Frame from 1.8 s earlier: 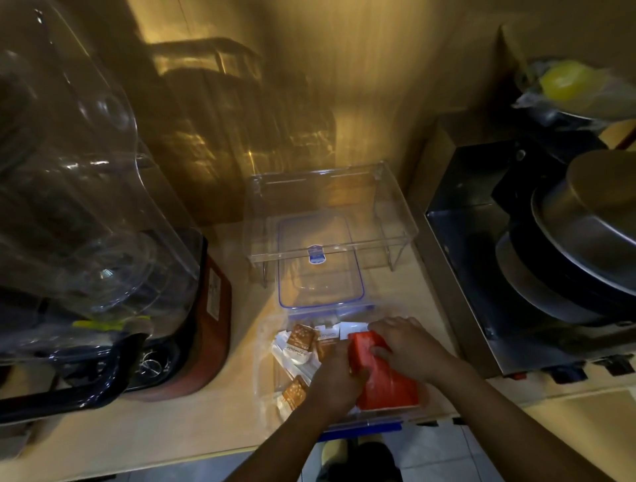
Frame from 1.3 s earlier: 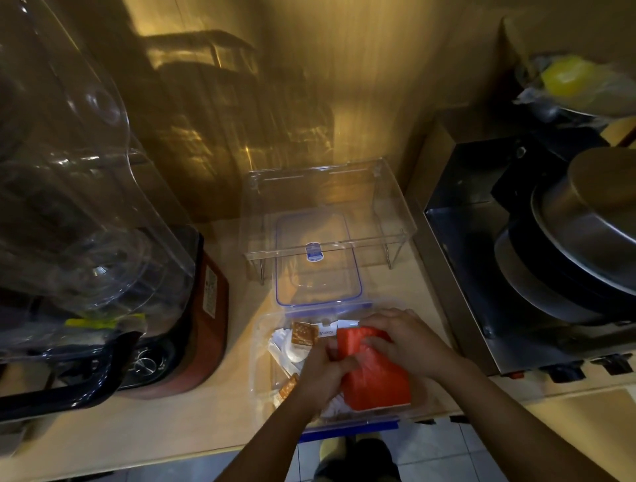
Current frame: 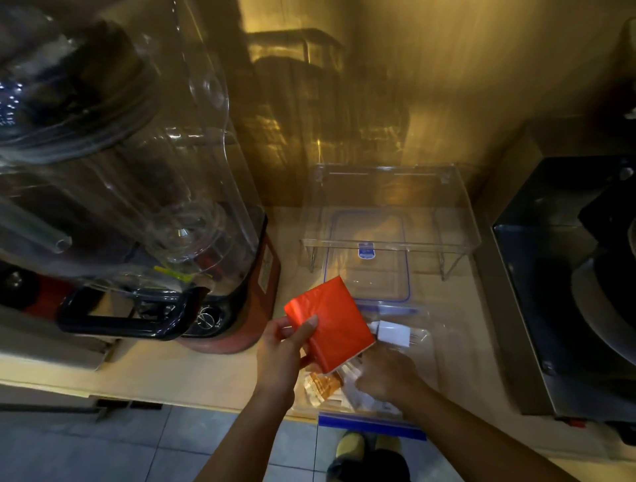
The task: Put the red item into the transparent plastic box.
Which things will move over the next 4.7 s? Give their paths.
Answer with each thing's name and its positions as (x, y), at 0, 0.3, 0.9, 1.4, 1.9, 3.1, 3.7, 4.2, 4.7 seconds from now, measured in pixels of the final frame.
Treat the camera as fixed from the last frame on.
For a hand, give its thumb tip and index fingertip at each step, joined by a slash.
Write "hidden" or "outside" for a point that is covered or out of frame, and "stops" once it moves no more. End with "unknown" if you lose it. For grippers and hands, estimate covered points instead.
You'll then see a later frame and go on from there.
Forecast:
red tissue pack: (330, 324) (334, 323) (326, 300) (323, 290) (332, 299) (361, 321) (384, 312) (371, 320) (350, 336)
bunch of white paper stick packets: (366, 393) (366, 385) (396, 377) (394, 386) stops
left hand: (313, 319)/(302, 318) (317, 317)/(305, 314) (310, 300)/(297, 300) (305, 294)/(293, 296) (313, 299)/(299, 300) (349, 337)/(355, 334) (355, 359)/(352, 341) (379, 380)/(375, 354) (358, 381)/(363, 379)
right hand: (354, 373)/(353, 357) (380, 371)/(374, 360) (348, 375)/(341, 334) (338, 382)/(343, 361) (358, 347)/(350, 337) (373, 382)/(369, 369) (392, 349)/(396, 306) (378, 346)/(388, 309) (366, 354)/(361, 319)

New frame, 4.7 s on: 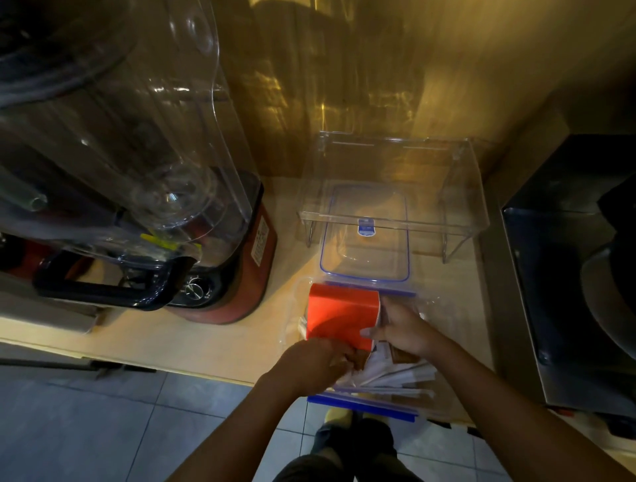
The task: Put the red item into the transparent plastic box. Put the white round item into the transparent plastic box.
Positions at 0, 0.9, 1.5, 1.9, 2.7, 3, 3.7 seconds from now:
red tissue pack: (343, 316) (339, 324) (320, 307) (320, 307) (320, 307) (320, 307) (333, 318)
white round item: (331, 351) (331, 351) (324, 365) (352, 342) (390, 311) (384, 320) (389, 320)
bunch of white paper stick packets: (390, 376) (390, 376) (390, 376) (390, 376) (390, 376) (390, 376) (351, 374)
left hand: (349, 359)/(354, 357) (351, 354)/(355, 297) (335, 357)/(346, 350) (325, 350)/(329, 350) (372, 339)/(380, 320) (373, 327)/(387, 316) (336, 342)/(354, 308)
right hand: (358, 334)/(356, 298) (363, 366)/(371, 349) (363, 363)/(359, 366) (356, 362)/(363, 368) (381, 329)/(392, 319) (382, 329)/(392, 318) (367, 361)/(375, 372)

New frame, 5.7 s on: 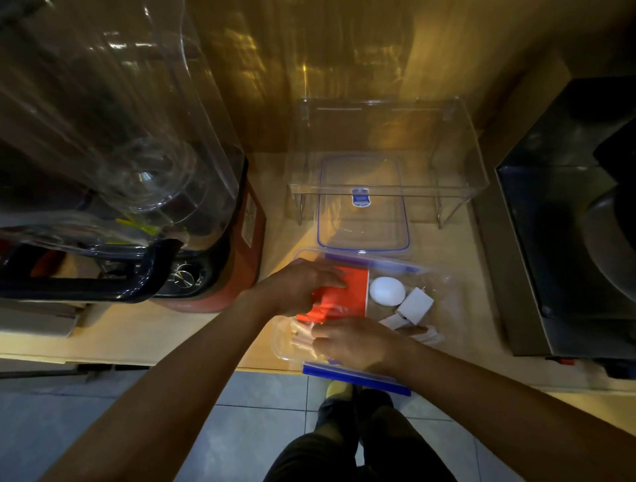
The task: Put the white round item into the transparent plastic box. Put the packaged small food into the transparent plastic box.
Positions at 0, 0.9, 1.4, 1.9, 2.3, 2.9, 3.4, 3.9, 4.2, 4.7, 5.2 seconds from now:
bunch of white paper stick packets: (358, 343) (347, 345) (366, 354) (376, 353) (384, 354) (375, 352) (380, 355) (382, 344) stops
left hand: (320, 294)/(348, 274) (332, 310)/(353, 279) (360, 346)/(370, 331) (348, 336)/(357, 330) (357, 338)/(373, 326) (354, 339)/(373, 321) (359, 350)/(367, 331) (367, 348)/(367, 319) (365, 343)/(372, 316) (363, 341)/(373, 316) (362, 341)/(370, 329)
right hand: (320, 344)/(320, 342) (391, 351)/(363, 318) (367, 360)/(358, 336) (398, 326)/(391, 323) (389, 323)/(398, 329) (387, 361)/(380, 324) (396, 369)/(384, 330) (402, 337)/(394, 325) (401, 338)/(393, 311) (402, 337)/(394, 331) (403, 330)/(411, 339)

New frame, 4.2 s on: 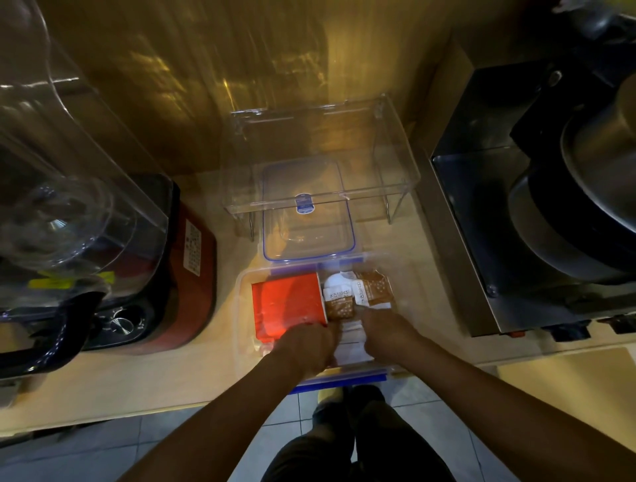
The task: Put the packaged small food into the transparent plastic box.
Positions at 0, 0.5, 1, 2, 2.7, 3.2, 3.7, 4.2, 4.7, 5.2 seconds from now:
brown and white biscuit packet: (339, 304) (339, 304) (339, 304) (339, 304) (332, 297) (327, 291) (325, 301) (342, 304) (341, 305) (336, 299)
brown and white biscuit packet: (373, 290) (373, 290) (373, 290) (373, 290) (369, 291) (367, 292) (367, 293) (348, 309) (346, 310) (342, 303)
bunch of white paper stick packets: (351, 345) (350, 346) (352, 342) (348, 338) (315, 363) stops
left hand: (332, 351)/(336, 321) (326, 350)/(334, 323) (325, 352)/(332, 337) (330, 352)/(334, 338) (354, 268)/(366, 275) (318, 280)/(319, 286) (304, 292)/(316, 296) (318, 298)/(329, 299) (322, 288)/(328, 296) (316, 282)/(322, 287)
right hand: (365, 339)/(356, 313) (365, 338)/(358, 333) (365, 331)/(372, 340) (362, 336)/(365, 341) (351, 290)/(348, 280) (364, 296)/(355, 280) (365, 297)/(352, 269) (332, 300)/(339, 292) (329, 299)/(339, 280) (337, 278)/(342, 274)

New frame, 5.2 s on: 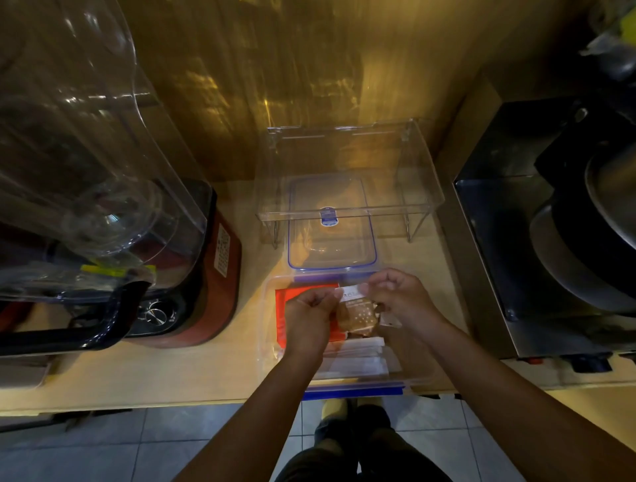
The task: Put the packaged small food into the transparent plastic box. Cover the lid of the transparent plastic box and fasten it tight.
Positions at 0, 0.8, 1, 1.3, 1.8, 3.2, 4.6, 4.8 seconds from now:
brown and white biscuit packet: (356, 310) (329, 306) (329, 301) (352, 307) (366, 315) (398, 360) stops
brown and white biscuit packet: (361, 314) (331, 309) (331, 305) (353, 311) (368, 318) (399, 363) stops
brown and white biscuit packet: hidden (360, 315) (364, 291) (359, 307) (370, 314) (399, 361) stops
small white square item: (391, 318) (391, 318) (391, 318) (391, 318) (391, 318) (391, 318) (373, 321) (369, 322)
left hand: (338, 292)/(344, 296) (315, 290)/(318, 292) (314, 286)/(317, 289) (338, 287)/(341, 291) (356, 299)/(358, 301) (379, 335)/(383, 344) (356, 328)/(365, 292) (354, 333)/(364, 290)
right hand: (358, 290)/(363, 286) (369, 309)/(368, 308) (373, 291)/(371, 292) (358, 298)/(359, 297) (364, 291)/(370, 294) (390, 322)/(380, 317) (380, 326)/(376, 302) (372, 330)/(377, 308)

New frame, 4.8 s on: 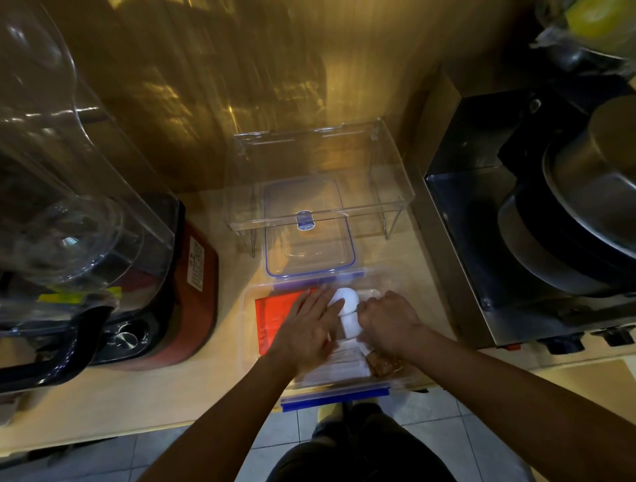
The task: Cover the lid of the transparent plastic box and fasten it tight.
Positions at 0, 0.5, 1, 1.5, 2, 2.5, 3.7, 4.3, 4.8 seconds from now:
transparent plastic box with blue clips: (328, 339) (328, 339) (328, 339) (328, 339) (328, 339) (328, 339) (328, 339) (330, 313) (330, 293)
transparent lid with blue rim: (306, 224) (306, 224) (306, 224) (306, 223) (305, 208) (336, 231) (327, 325) (328, 302) (328, 286)
left hand: (338, 336)/(344, 292) (326, 340)/(310, 286) (308, 346)/(308, 288) (264, 254)/(246, 254) (276, 241)/(274, 257) (275, 240)/(280, 249) (247, 314)/(252, 315) (263, 314)/(247, 299) (303, 287)/(277, 252)
right hand: (356, 330)/(360, 308) (341, 333)/(350, 313) (348, 333)/(352, 313) (352, 244)/(363, 238) (342, 228)/(347, 227) (393, 239)/(390, 229) (385, 280)/(375, 272) (384, 271)/(393, 244) (378, 256)/(383, 228)

